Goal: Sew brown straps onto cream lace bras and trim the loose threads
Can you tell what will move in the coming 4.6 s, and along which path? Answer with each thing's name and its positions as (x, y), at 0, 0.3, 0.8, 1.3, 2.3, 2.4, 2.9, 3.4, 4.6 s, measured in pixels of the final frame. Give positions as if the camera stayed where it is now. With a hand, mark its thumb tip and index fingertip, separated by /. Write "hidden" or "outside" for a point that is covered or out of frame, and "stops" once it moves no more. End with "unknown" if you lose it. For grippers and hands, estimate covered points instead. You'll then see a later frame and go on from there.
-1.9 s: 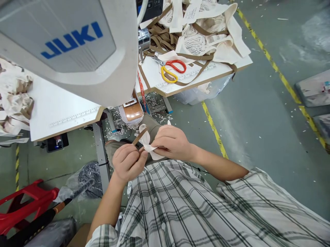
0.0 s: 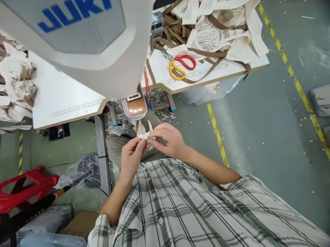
cream bra piece with brown strap: (144, 133) (144, 133) (144, 134) (146, 137) (148, 136) (146, 137) (142, 135) (134, 135) (133, 135)
red and yellow handled scissors: (177, 63) (177, 63) (177, 63) (177, 63) (177, 63) (177, 63) (172, 61) (204, 92) (156, 142)
left hand: (145, 140)/(148, 145) (145, 140)/(148, 145) (144, 140)/(148, 144) (147, 142)/(150, 144) (141, 139)/(144, 146) (139, 138)/(140, 146) (136, 138)/(137, 139) (132, 138)/(132, 141) (136, 139)/(138, 138)
right hand: (151, 140)/(149, 138) (150, 140)/(149, 139) (149, 138)/(149, 138) (145, 137)/(146, 137) (155, 121)/(153, 123) (163, 103)/(161, 102) (175, 62)/(178, 52) (198, 103)/(198, 80) (158, 152)/(149, 133)

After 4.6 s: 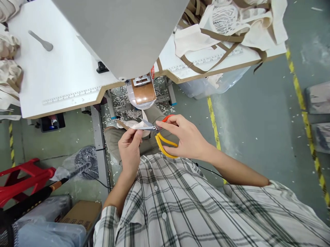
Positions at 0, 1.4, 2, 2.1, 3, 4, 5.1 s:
cream bra piece with brown strap: (137, 126) (139, 123) (140, 122) (140, 123) (141, 126) (144, 126) (136, 135)
red and yellow handled scissors: (161, 134) (166, 133) (163, 135) (166, 135) (167, 139) (169, 138) (185, 27)
left hand: (141, 130)/(142, 130) (141, 129)/(143, 130) (143, 131)/(144, 130) (142, 131)/(143, 131) (150, 135)/(150, 136) (143, 132)/(142, 135) (125, 137)/(125, 139)
right hand: (163, 144)/(154, 124) (163, 143)/(156, 123) (156, 139)/(151, 122) (158, 138)/(152, 122) (161, 143)/(155, 127) (164, 141)/(159, 126) (176, 51)/(175, 42)

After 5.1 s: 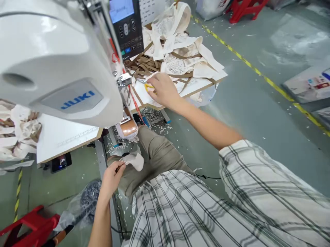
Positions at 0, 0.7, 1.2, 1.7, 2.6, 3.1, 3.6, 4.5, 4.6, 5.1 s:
cream bra piece with brown strap: (134, 161) (127, 157) (132, 151) (132, 149) (137, 149) (140, 155) (133, 160) (134, 152) stops
red and yellow handled scissors: (148, 86) (151, 94) stops
black thread snips on red ribbon: hidden (184, 123) (170, 136) (138, 156) (140, 156) (154, 143) (148, 150) (139, 159) stops
left hand: (124, 164)/(125, 165) (117, 161)/(118, 158) (123, 157)/(124, 154) (126, 157)/(127, 153) (133, 158)/(133, 156) (134, 161)/(135, 159) (125, 164)/(125, 162) (128, 161)/(128, 157) (128, 161)/(128, 157) (132, 161)/(132, 158)
right hand: (149, 96)/(147, 90) (175, 107)/(172, 106) (170, 133)/(169, 135) (135, 157)/(136, 159) (137, 154)/(141, 160) (151, 132)/(153, 138) unknown

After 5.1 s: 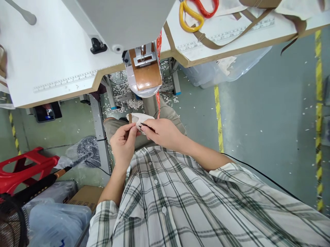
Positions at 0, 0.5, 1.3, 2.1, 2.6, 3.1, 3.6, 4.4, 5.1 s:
cream bra piece with brown strap: (139, 119) (138, 121) (140, 120) (141, 119) (145, 127) (136, 125) (141, 126) (137, 124) (137, 121)
black thread snips on red ribbon: (147, 127) (149, 130) (148, 130) (147, 130) (173, 98) (149, 130) (157, 119) (158, 127) (145, 131)
left hand: (135, 128)/(135, 124) (133, 130)/(133, 127) (133, 130)/(135, 126) (134, 131)/(135, 127) (138, 133)/(139, 131) (139, 134)/(139, 130) (132, 130)/(133, 127) (126, 127)/(127, 124) (129, 129)/(129, 125)
right hand: (143, 127)/(147, 134) (145, 130)/(148, 137) (143, 130)/(146, 137) (143, 130)/(147, 135) (161, 106)/(160, 112) (144, 129)/(146, 131) (150, 124)/(155, 127) (154, 128)/(156, 127) (140, 133)/(141, 137)

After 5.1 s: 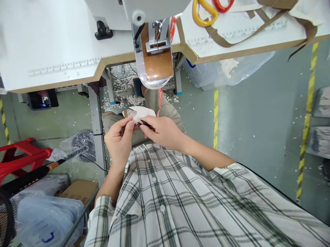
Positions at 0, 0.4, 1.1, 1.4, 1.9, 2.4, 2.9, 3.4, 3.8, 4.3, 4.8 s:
cream bra piece with brown strap: (140, 114) (140, 113) (143, 124) (142, 112) (138, 116) (143, 122) (140, 118) (144, 119) (141, 118) (141, 119) (142, 120)
black thread snips on red ribbon: (147, 125) (147, 124) (194, 88) (153, 125) (145, 124) (159, 112) (150, 120) (153, 118) (159, 128) (158, 127) (164, 125)
left hand: (132, 122)/(132, 117) (133, 122)/(133, 118) (133, 125)/(134, 122) (135, 124)/(136, 121) (138, 126)/(141, 120) (136, 122)/(137, 121) (139, 123)/(140, 121) (139, 127)/(137, 122) (139, 133)/(144, 132) (144, 128)/(144, 134) (140, 126)/(143, 126)
right hand: (142, 127)/(143, 131) (143, 126)/(144, 131) (176, 96)/(177, 99) (146, 124)/(144, 124) (147, 123)/(148, 124) (152, 118)/(152, 120) (145, 123)/(150, 126) (143, 127)/(139, 116) (152, 124)/(149, 129) (150, 123)/(148, 125) (155, 125)/(153, 128)

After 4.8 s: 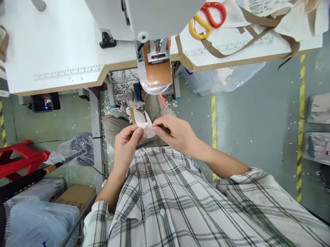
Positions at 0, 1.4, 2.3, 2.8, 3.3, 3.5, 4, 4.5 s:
cream bra piece with brown strap: (143, 123) (146, 134) (142, 126) (142, 125) (143, 125) (144, 129) (140, 124) (141, 124)
black thread snips on red ribbon: (163, 128) (156, 107) (150, 128) (148, 130) (147, 131) (149, 125) (148, 130) (147, 131)
left hand: (141, 129)/(144, 129) (142, 134)/(142, 139) (141, 132)/(142, 134) (141, 132)/(142, 136) (142, 133)/(142, 137) (141, 132)/(142, 135) (140, 132)/(140, 131) (140, 133)/(140, 131)
right hand: (155, 128)/(153, 131) (152, 113)/(153, 116) (149, 131)/(149, 128) (145, 132)/(145, 128) (145, 132)/(146, 129) (149, 123)/(150, 124) (148, 133)/(149, 134) (148, 132)/(147, 136)

